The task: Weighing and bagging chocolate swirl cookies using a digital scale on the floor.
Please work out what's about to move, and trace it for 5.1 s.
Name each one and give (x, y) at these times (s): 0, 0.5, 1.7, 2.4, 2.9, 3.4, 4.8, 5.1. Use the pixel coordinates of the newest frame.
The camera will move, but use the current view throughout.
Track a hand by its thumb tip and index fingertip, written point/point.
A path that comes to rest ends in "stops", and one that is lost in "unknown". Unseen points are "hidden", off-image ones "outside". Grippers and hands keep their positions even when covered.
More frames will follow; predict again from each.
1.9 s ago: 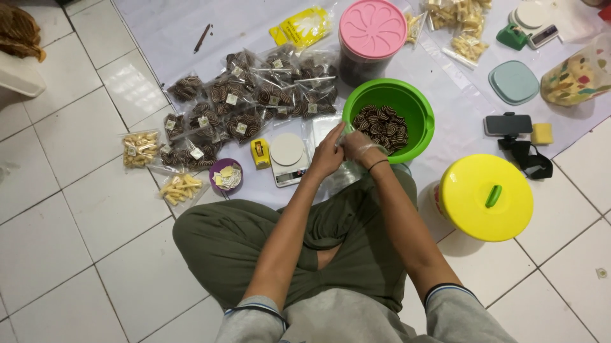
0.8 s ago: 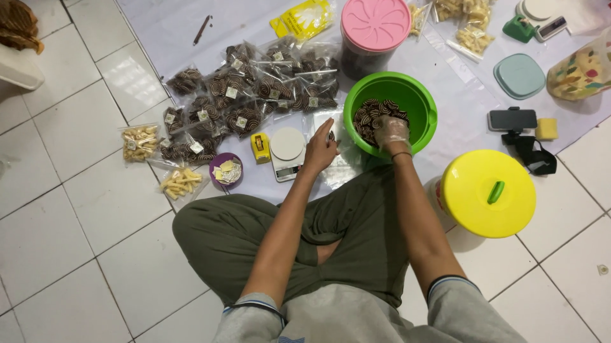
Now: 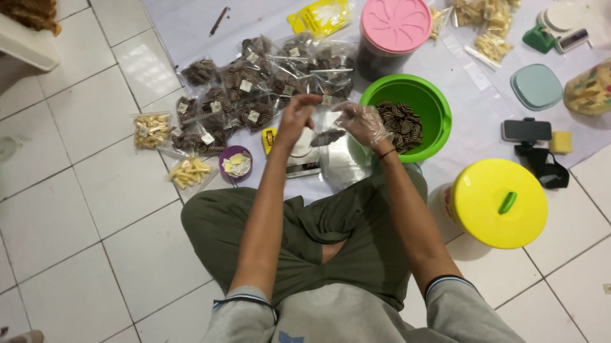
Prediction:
clear plastic bag of swirl cookies: (327, 131) (294, 133) (294, 133) (328, 145) (341, 149) (345, 138) (351, 140) (352, 139)
left hand: (311, 110)/(316, 96) (259, 149)/(257, 142) (257, 147)/(256, 138) (329, 124)/(331, 129) (338, 139)/(342, 137) (342, 136)/(345, 129) (349, 139)/(348, 123) (351, 140)/(349, 121)
right hand: (336, 123)/(332, 111) (316, 118)/(317, 117) (328, 130)/(346, 124) (330, 131)/(329, 143) (376, 120)/(378, 109) (376, 142)/(377, 131) (385, 118)/(384, 112) (362, 121)/(362, 115)

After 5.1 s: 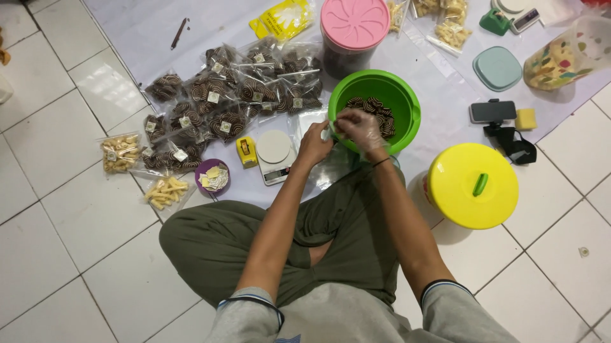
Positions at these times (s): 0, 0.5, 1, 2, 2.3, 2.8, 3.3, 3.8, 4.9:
clear plastic bag of swirl cookies: (331, 140) (326, 138) (331, 140) (329, 142) (330, 143) (332, 145) (329, 142) (330, 142) (281, 138)
left hand: (330, 141)/(327, 122) (320, 138)/(325, 116) (324, 138)/(331, 119) (318, 138)/(323, 122) (319, 138)/(324, 122) (322, 140)/(325, 124) (322, 140)/(325, 121) (323, 144)/(330, 121) (275, 137)/(266, 117)
right hand: (339, 121)/(339, 115) (321, 130)/(321, 124) (334, 141)/(333, 141) (352, 142)/(361, 128) (362, 140)/(361, 135) (362, 147)/(363, 140) (359, 114)/(356, 104) (327, 143)/(330, 139) (296, 127)/(282, 123)

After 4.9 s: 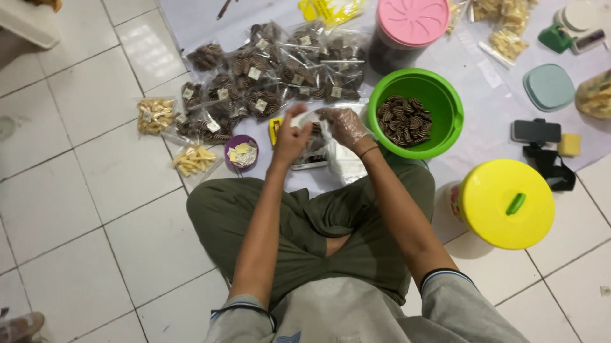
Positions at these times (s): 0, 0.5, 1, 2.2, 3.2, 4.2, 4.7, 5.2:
clear plastic bag of swirl cookies: (314, 129) (298, 126) stops
left hand: (309, 126)/(303, 105) (260, 133)/(257, 123) (266, 131)/(263, 120) (372, 152)/(382, 139) (303, 132)/(310, 125) (273, 138)/(277, 129) stops
right hand: (329, 120)/(316, 114) (332, 130)/(320, 125) (349, 132)/(337, 129) (394, 135)/(390, 123) (387, 137)/(392, 134) (322, 130)/(329, 124) (330, 130)/(331, 122) (345, 132)/(343, 125)

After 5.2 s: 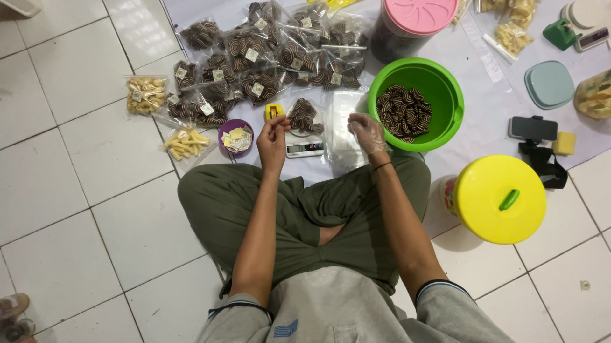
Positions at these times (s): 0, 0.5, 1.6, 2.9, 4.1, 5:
clear plastic bag of swirl cookies: (303, 116) (303, 116) (319, 127) (344, 118) (339, 112) (341, 126)
small paper label: hidden hidden hidden hidden (317, 79) (330, 116)
left hand: (280, 126)/(286, 117) (292, 144)/(292, 128) (244, 133)/(245, 135) (340, 130)/(339, 126) (315, 76)/(314, 75) (321, 116)/(328, 113)
right hand: (352, 124)/(350, 116) (337, 111)/(338, 113) (330, 107)/(327, 115) (352, 98)/(362, 109) (361, 114)/(342, 91) (376, 101)/(334, 102)

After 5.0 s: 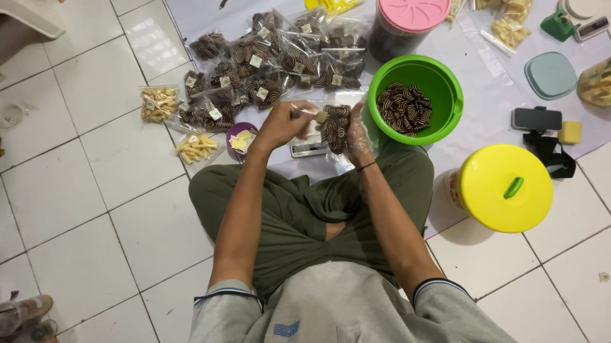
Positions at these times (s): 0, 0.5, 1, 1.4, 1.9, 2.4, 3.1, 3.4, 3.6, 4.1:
clear plastic bag of swirl cookies: (334, 127) (333, 131) (333, 135) (333, 134) (345, 113) (334, 119) (319, 137) stops
small paper label: (321, 116) (330, 131) (335, 135) hidden hidden hidden hidden hidden hidden hidden
left hand: (313, 117)/(319, 114) (325, 130)/(324, 125) (334, 131)/(332, 125) (330, 124)/(331, 122) (318, 101)/(314, 101) (322, 106)/(327, 101) (307, 108)/(313, 107) (306, 109)/(308, 110) (302, 109)/(308, 105) (296, 106)/(303, 111)
right hand: (366, 100)/(327, 104) (360, 100)/(329, 110) (351, 106)/(326, 113) (351, 107)/(325, 111) (372, 100)/(349, 99) (359, 109)/(348, 98) (335, 106)/(334, 105) (335, 107)/(333, 108) (338, 107)/(333, 106) (341, 110)/(336, 105)

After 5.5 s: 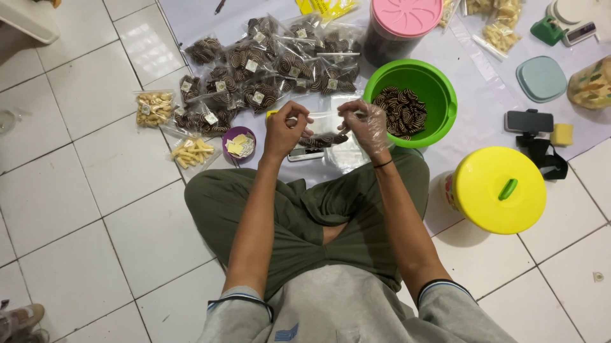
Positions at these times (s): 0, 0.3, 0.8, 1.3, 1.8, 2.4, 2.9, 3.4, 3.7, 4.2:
clear plastic bag of swirl cookies: (324, 133) (328, 136) (326, 133) (328, 133) (328, 130) (324, 145) (315, 153) stops
left hand: (304, 116)/(307, 115) (308, 115)/(309, 116) (320, 121)/(318, 116) (314, 121)/(320, 120) (323, 118)/(321, 114) (314, 140)/(313, 135) (309, 134)/(304, 131) (300, 129)/(299, 126) (296, 131)/(299, 129) (306, 130)/(305, 126)
right hand: (345, 111)/(339, 109) (348, 112)/(342, 111) (339, 116)/(339, 111) (343, 115)/(340, 114) (338, 115)/(339, 116) (333, 128)/(329, 130) (332, 127)/(324, 124) (334, 123)/(327, 119) (332, 124)/(326, 118) (321, 128)/(320, 126)

